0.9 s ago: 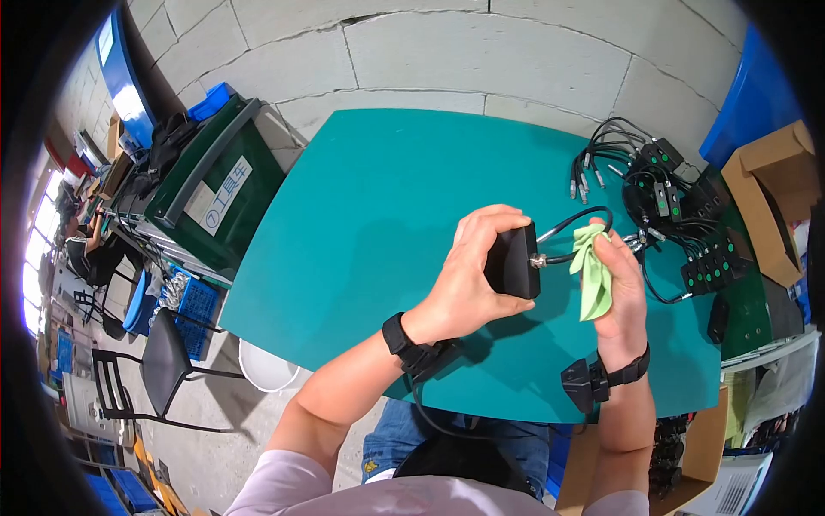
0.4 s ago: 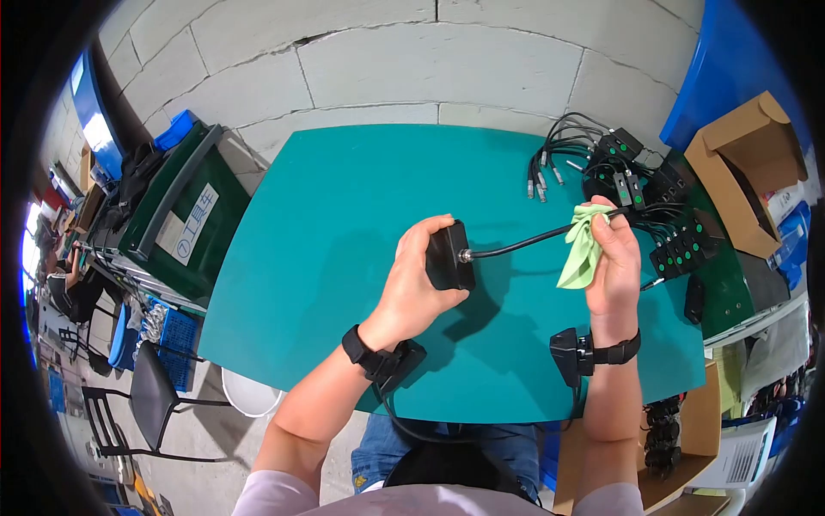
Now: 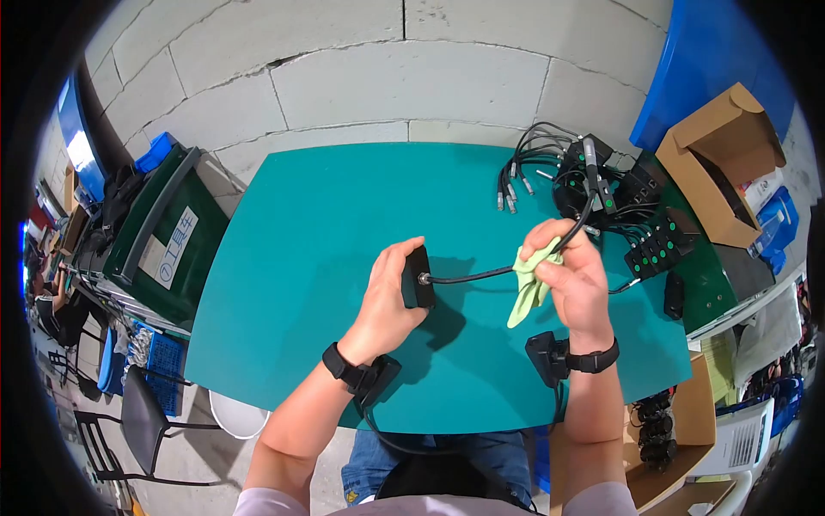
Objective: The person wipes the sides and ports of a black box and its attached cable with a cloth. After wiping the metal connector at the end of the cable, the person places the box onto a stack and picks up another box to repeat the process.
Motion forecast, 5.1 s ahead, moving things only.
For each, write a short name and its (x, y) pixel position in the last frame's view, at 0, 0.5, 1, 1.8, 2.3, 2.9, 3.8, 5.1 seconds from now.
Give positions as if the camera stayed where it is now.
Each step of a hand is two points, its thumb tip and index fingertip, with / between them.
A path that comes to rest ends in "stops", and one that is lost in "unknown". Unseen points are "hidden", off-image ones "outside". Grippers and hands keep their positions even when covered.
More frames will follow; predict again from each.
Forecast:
black box with cable and metal connector: (418, 277) (392, 274) (356, 272) (359, 259) stops
light green cloth: (531, 280) (493, 292) (436, 350) (468, 323) (484, 310) (494, 328) (502, 333) (500, 336)
left hand: (422, 307)/(420, 242) (399, 289)/(404, 239) (430, 292)/(439, 273) (459, 317)/(458, 312) (465, 323)/(470, 318) (454, 322)/(467, 304) (459, 338)/(478, 336) (462, 344)/(477, 345)
right hand: (543, 265)/(538, 244) (503, 290)/(501, 282) (442, 326)/(428, 309) (467, 296)/(475, 271) (468, 304)/(481, 259) (476, 304)/(464, 273) (474, 346)/(470, 321) (474, 346)/(471, 325)

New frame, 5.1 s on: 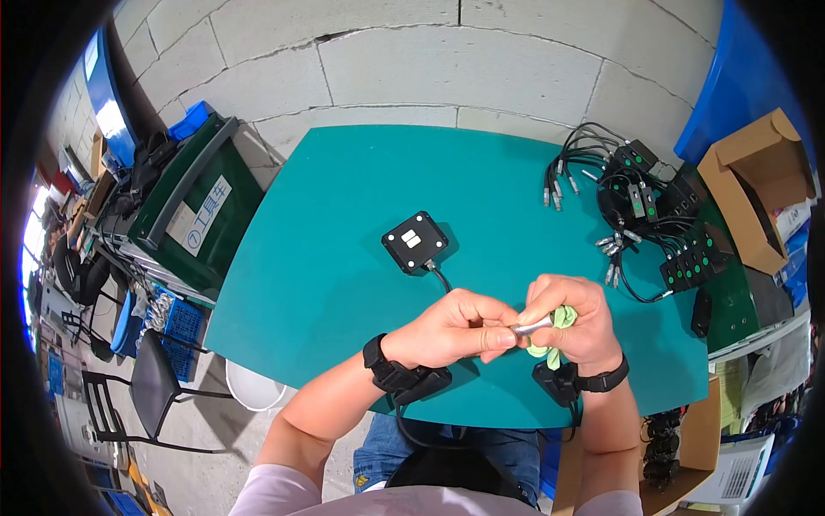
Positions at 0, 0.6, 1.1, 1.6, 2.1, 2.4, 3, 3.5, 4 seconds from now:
black box with cable and metal connector: (415, 243) (414, 243) (415, 244) (414, 244) (412, 244) (415, 244) (415, 244) (388, 249) (436, 298)
light green cloth: (553, 332) (551, 330) (543, 317) (528, 293) (575, 272) (551, 309) (561, 294) (517, 316) (496, 234)
left hand: (514, 336)/(526, 339) (514, 328)/(521, 337) (515, 311)/(523, 307) (510, 298)/(518, 310) (513, 312)/(529, 314) (517, 326)/(533, 318) (519, 331)/(533, 321) (419, 248)/(459, 248) (434, 234)/(444, 197)
right hand: (527, 340)/(526, 318) (524, 335)/(523, 314) (536, 294)/(529, 273) (518, 292)/(524, 251) (594, 255)/(560, 246) (565, 266)/(540, 276) (574, 258)/(546, 270) (492, 296)/(496, 273) (455, 201)/(466, 210)

